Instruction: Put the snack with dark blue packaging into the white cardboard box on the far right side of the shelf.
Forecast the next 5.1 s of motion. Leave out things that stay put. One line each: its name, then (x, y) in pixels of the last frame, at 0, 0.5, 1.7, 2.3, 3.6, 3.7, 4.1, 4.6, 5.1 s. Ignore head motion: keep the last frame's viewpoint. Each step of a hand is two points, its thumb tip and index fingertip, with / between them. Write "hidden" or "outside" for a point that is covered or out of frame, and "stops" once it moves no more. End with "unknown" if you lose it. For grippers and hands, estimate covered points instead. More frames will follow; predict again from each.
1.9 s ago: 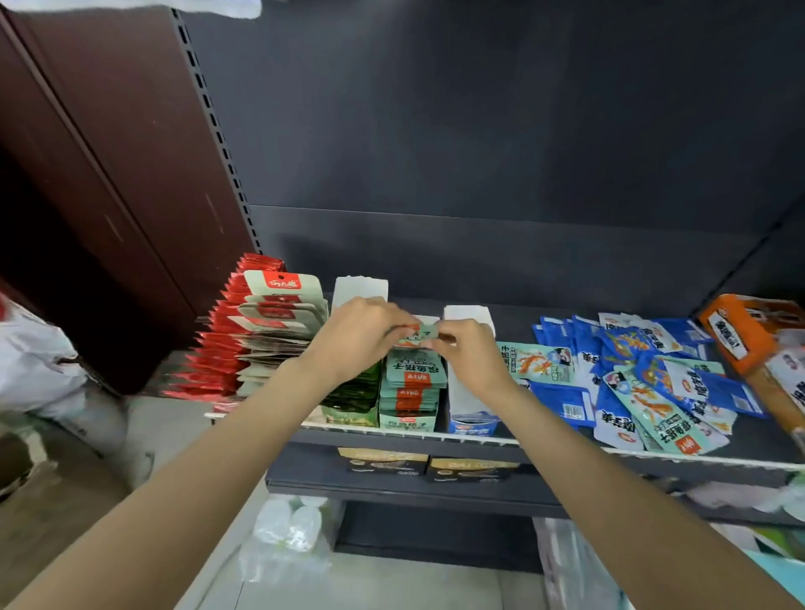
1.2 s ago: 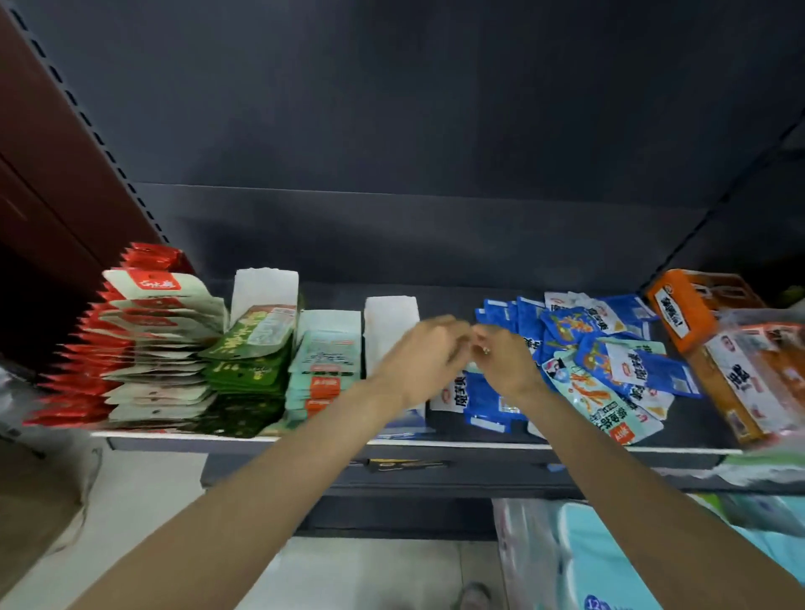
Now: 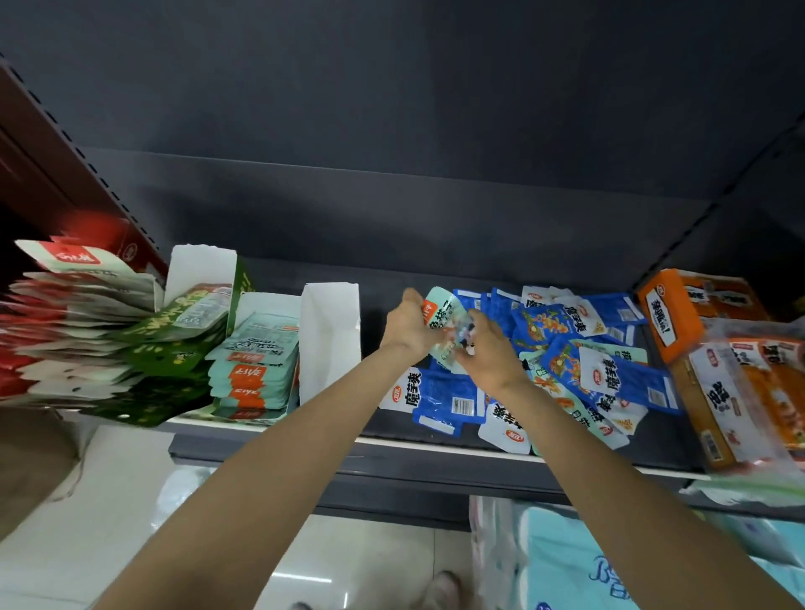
mint green snack packet: (447, 325) (300, 285) (261, 341) (261, 341) hidden hidden hidden hidden hidden
mint green snack packet: (569, 402) (569, 402) (577, 420) (542, 438) (248, 337) (252, 347) (255, 342) (260, 336) (260, 336)
mint green snack packet: hidden hidden hidden hidden (528, 410) (528, 410) (528, 410) (528, 372) (499, 355)
left hand: (448, 332)/(425, 313) (283, 258)/(278, 265) (454, 355)/(457, 338) (501, 343)/(499, 359) (207, 358)/(227, 313) (207, 357)/(235, 333) (313, 321)/(326, 313) (474, 399)/(474, 361) (479, 325)/(486, 346)
right hand: (452, 346)/(461, 312) (314, 289)/(331, 299) (499, 386)/(518, 357) (519, 368)/(513, 363) (271, 342)/(272, 350) (266, 354)/(267, 353) (380, 333)/(367, 312) (524, 407)/(527, 357) (501, 356)/(495, 339)

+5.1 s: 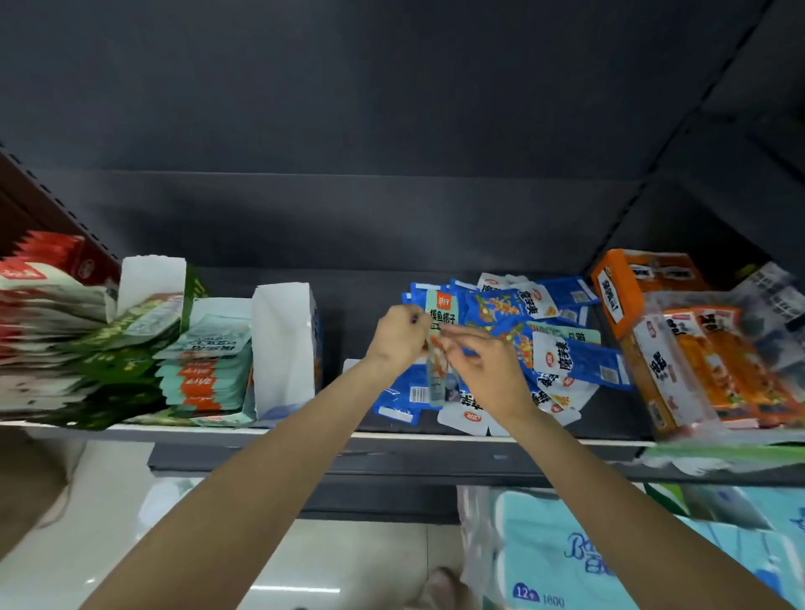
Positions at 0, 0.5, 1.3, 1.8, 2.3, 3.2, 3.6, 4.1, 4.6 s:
mint green snack packet: (439, 340) (224, 267) (207, 319) (200, 342) (200, 342) (200, 342) (200, 342) (200, 342) hidden
mint green snack packet: (566, 333) (566, 333) (566, 333) (566, 333) (540, 333) (325, 280) (193, 302) (181, 310) (204, 334)
left hand: (424, 314)/(432, 333) (187, 251)/(203, 262) (205, 317)/(227, 306) (442, 344)/(442, 308) (476, 368)/(479, 324) (258, 257)/(259, 249) (128, 314)/(183, 295) (136, 297)/(151, 298) (180, 338)/(194, 314)
right hand: (444, 341)/(439, 326) (270, 274)/(264, 270) (283, 314)/(262, 304) (506, 349)/(520, 315) (560, 328)/(557, 320) (353, 281)/(351, 261) (207, 277)/(203, 296) (182, 308)/(189, 312) (253, 323)/(229, 311)

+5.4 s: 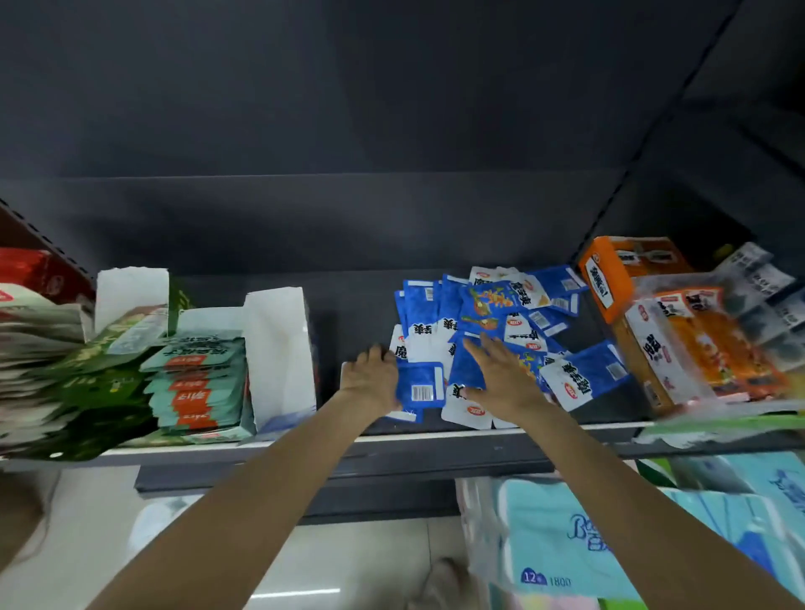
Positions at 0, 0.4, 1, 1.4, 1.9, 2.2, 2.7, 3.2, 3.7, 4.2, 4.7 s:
dark blue snack packet: (405, 384) (413, 375) (294, 356) (288, 403) (286, 416) (284, 424) (284, 424) (284, 424) hidden hidden hidden
dark blue snack packet: hidden hidden (384, 408) (384, 408) (384, 408) (418, 394) (421, 383) (310, 327) (286, 386) (295, 421) (287, 421)
left hand: (399, 401)/(387, 350) (415, 385)/(399, 350) (255, 345)/(260, 331) (252, 400)/(270, 395) (295, 402)/(304, 402) (398, 384)/(394, 375) (415, 378)/(403, 375) (276, 338)/(249, 279) (245, 375)/(258, 356) (312, 407)/(303, 403) (455, 385)/(454, 353)
right hand: (461, 387)/(467, 335) (432, 394)/(412, 328) (294, 368)/(307, 368) (291, 406)/(283, 399) (369, 381)/(347, 375) (434, 393)/(431, 352) (422, 357)/(430, 369) (326, 329)/(315, 316) (302, 384)/(301, 380) (354, 393)/(330, 388) (495, 386)/(498, 354)

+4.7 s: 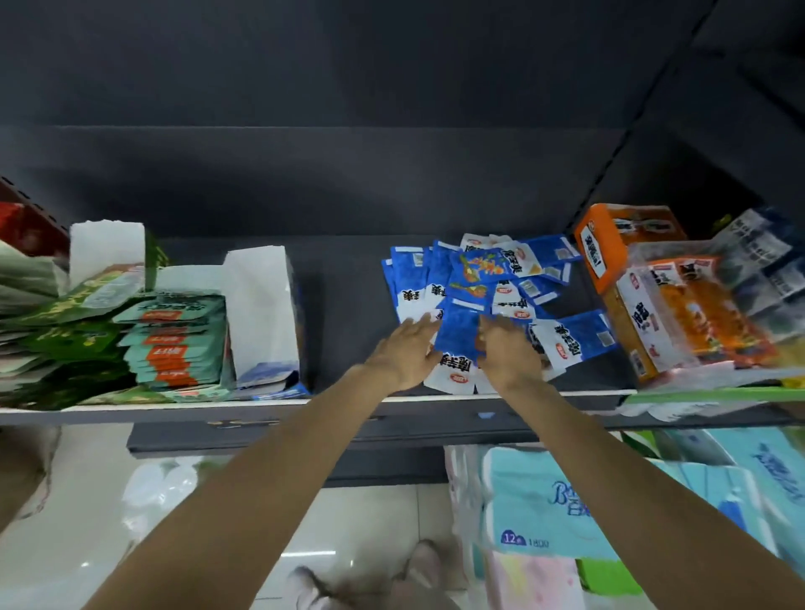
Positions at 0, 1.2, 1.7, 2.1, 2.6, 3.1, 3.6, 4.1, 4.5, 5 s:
dark blue snack packet: (457, 350) (230, 328) (226, 344) (273, 373) (259, 376) (259, 376) (259, 376) (259, 376) hidden hidden
dark blue snack packet: hidden hidden hidden hidden (419, 336) (438, 335) (285, 288) (255, 332) (288, 359) (270, 349)
left hand: (439, 350)/(440, 319) (206, 308)/(213, 284) (202, 323)/(220, 314) (252, 375)/(263, 368) (394, 339)/(398, 345) (425, 328)/(428, 330) (209, 284)/(220, 260) (179, 324)/(188, 327) (235, 356)/(242, 345) (384, 325)/(393, 323)
right hand: (480, 353)/(485, 321) (248, 312)/(250, 312) (243, 326)/(243, 324) (293, 356)/(272, 356) (457, 336)/(467, 306) (471, 345)/(450, 301) (277, 294)/(290, 289) (252, 330)/(255, 317) (297, 364)/(273, 354) (437, 328)/(437, 300)

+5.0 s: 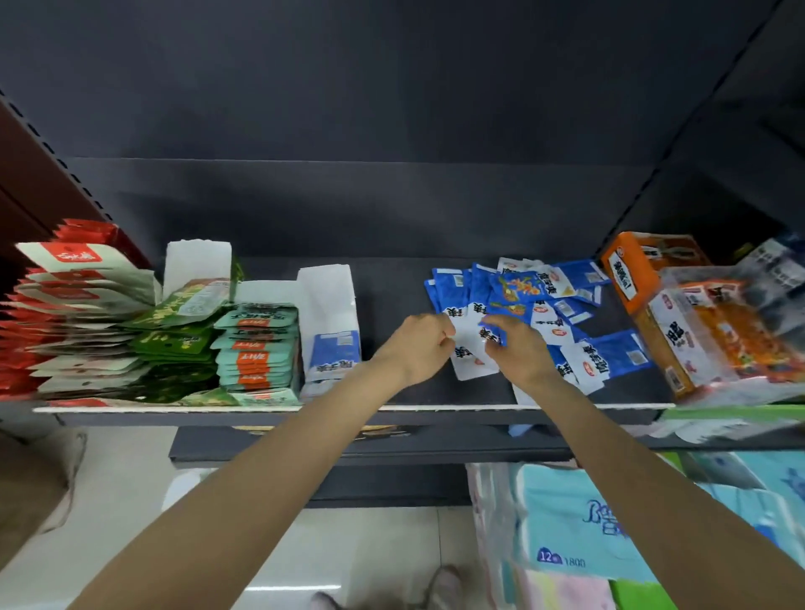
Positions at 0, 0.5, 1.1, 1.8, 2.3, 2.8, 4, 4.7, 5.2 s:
dark blue snack packet: (472, 348) (485, 348) (384, 299) (344, 350) (334, 346) (334, 346) hidden hidden hidden
dark blue snack packet: (528, 285) (528, 285) (528, 285) (528, 285) (528, 285) (500, 291) (325, 333) (333, 341) (333, 341)
left hand: (443, 336)/(448, 335) (483, 338)/(472, 342) (365, 286)/(371, 263) (325, 366)/(326, 350) (467, 322)/(464, 302) (477, 347)/(468, 301) (284, 303)/(280, 294) (455, 316)/(453, 299) (467, 325)/(464, 305)
right hand: (486, 341)/(484, 316) (510, 365)/(510, 318) (386, 311)/(392, 308) (379, 360)/(347, 345) (496, 320)/(499, 293) (516, 318)/(517, 289) (348, 317)/(339, 317) (487, 314)/(490, 289) (495, 305)/(504, 302)

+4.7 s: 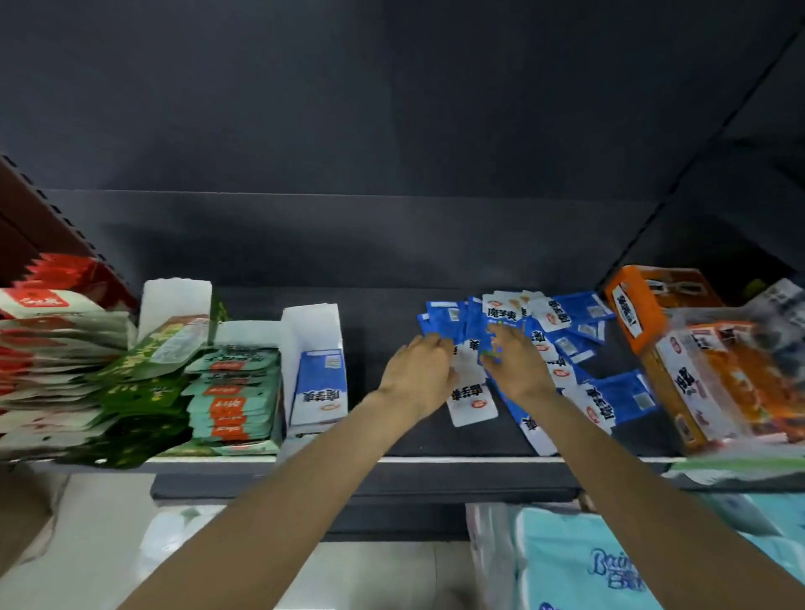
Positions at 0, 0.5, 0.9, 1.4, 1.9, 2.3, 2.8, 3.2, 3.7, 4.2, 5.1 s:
dark blue snack packet: (501, 321) (501, 329) (399, 314) (314, 367) (319, 383) (319, 383) (319, 383) (319, 383) (319, 383) hidden hidden
dark blue snack packet: (445, 325) (445, 325) (445, 325) (445, 325) (445, 325) (445, 325) (448, 333) (373, 332) (325, 348) (322, 361) (316, 383)
dark blue snack packet: hidden hidden hidden hidden hidden hidden hidden hidden (418, 335) (418, 335) (436, 337)
left hand: (449, 361)/(448, 341) (463, 366)/(460, 343) (393, 287)/(380, 264) (275, 350)/(274, 346) (398, 367)/(404, 362) (456, 366)/(430, 360) (431, 318)/(439, 334) (307, 300)/(325, 307) (276, 355)/(283, 342) (337, 373)/(332, 373) (407, 328)/(419, 334)
right hand: (484, 354)/(488, 327) (493, 343)/(503, 339) (417, 344)/(417, 336) (334, 360)/(334, 354) (425, 380)/(411, 358) (495, 369)/(496, 335) (486, 364)/(480, 311) (373, 336)/(393, 352) (335, 351)/(334, 339) (392, 361)/(373, 347) (447, 367)/(442, 314)

